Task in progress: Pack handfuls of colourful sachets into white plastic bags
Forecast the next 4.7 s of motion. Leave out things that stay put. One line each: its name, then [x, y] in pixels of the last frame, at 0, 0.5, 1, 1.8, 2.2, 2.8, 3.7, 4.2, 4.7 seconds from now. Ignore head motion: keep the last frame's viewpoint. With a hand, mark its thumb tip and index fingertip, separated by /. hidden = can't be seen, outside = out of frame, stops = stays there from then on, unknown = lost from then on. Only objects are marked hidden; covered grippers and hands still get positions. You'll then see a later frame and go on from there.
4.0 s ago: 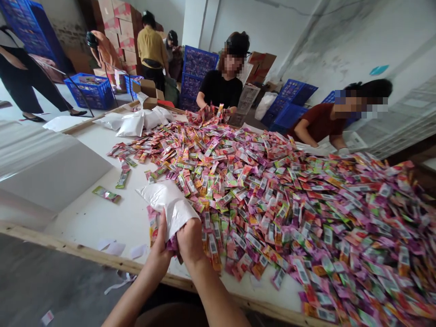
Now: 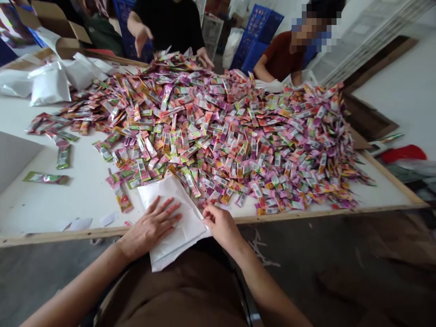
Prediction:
white plastic bag: [172, 221] [173, 219] [175, 224] [164, 206] [164, 207] [162, 203] [147, 173] [81, 119] [2, 53]
left hand: [168, 229]/[183, 220] [163, 256]/[163, 232] [155, 250]/[177, 238] [151, 236]/[149, 237] [149, 229]/[136, 248] [151, 209]/[154, 206] [140, 168]/[143, 165] unknown
right hand: [205, 220]/[203, 219] [154, 279]/[153, 277] [269, 236]/[274, 242] [191, 212]/[193, 225] [191, 211]/[197, 220] [175, 205]/[173, 201] unknown

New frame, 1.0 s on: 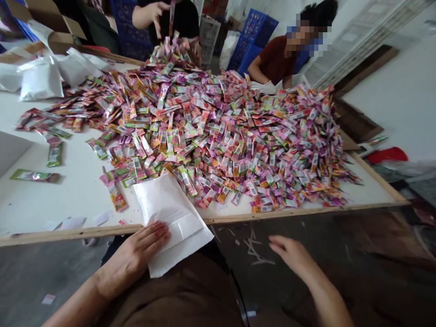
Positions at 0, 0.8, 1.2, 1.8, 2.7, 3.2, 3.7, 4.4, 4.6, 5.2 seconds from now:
white plastic bag: [172, 221] [161, 203] [160, 204] [159, 199] [143, 169] [73, 113] outside outside stops
left hand: [151, 247]/[174, 234] [147, 233]/[145, 235] [145, 226]/[131, 246] [147, 206]/[150, 203] [135, 164]/[139, 162] unknown
right hand: [264, 231]/[269, 237] [187, 209]/[190, 222] [187, 208]/[194, 217] [171, 201]/[170, 198] unknown

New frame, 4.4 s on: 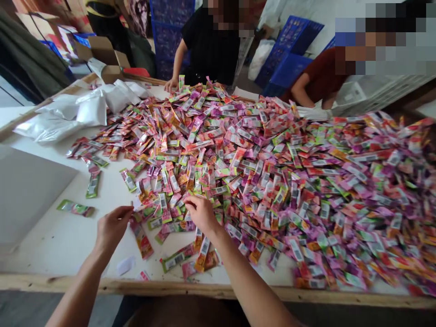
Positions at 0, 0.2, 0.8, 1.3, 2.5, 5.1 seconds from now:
handful of colourful sachets: hidden hidden [146, 202] [147, 201] [141, 208] [53, 262]
left hand: [132, 210]/[133, 208] [145, 207]/[145, 205] [152, 203]/[145, 208] [149, 203]/[144, 207] [152, 213]/[147, 211] [74, 242]/[70, 247]
right hand: [189, 205]/[183, 205] [171, 205]/[172, 204] [170, 220]/[163, 220] [188, 206]/[190, 204] [196, 221]/[198, 221] [136, 243]/[138, 234]

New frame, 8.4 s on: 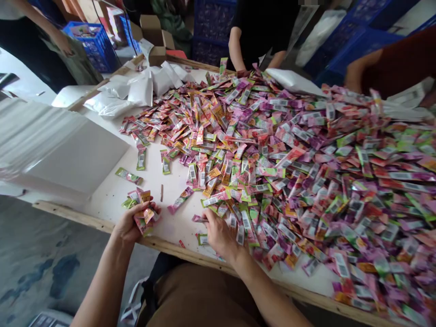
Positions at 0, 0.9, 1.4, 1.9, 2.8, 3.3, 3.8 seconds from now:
right hand: [208, 223]/[200, 220] [194, 203]/[184, 200] [182, 200]/[181, 196] [180, 178]/[177, 177] [177, 199]/[181, 199] [176, 201]/[187, 196] unknown

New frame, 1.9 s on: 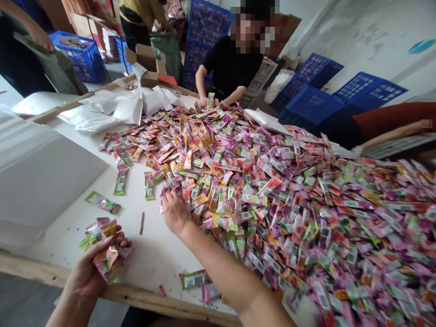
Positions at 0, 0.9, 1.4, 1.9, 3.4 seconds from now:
handful of colourful sachets: [106, 247] [102, 248] [104, 247] [103, 247] [172, 262]
left hand: [114, 239]/[117, 227] [112, 240]/[116, 229] [113, 241]/[116, 230] [113, 242]/[118, 229] [191, 285]/[182, 283]
right hand: [164, 205]/[161, 203] [160, 231]/[164, 231] [158, 233]/[171, 226] unknown

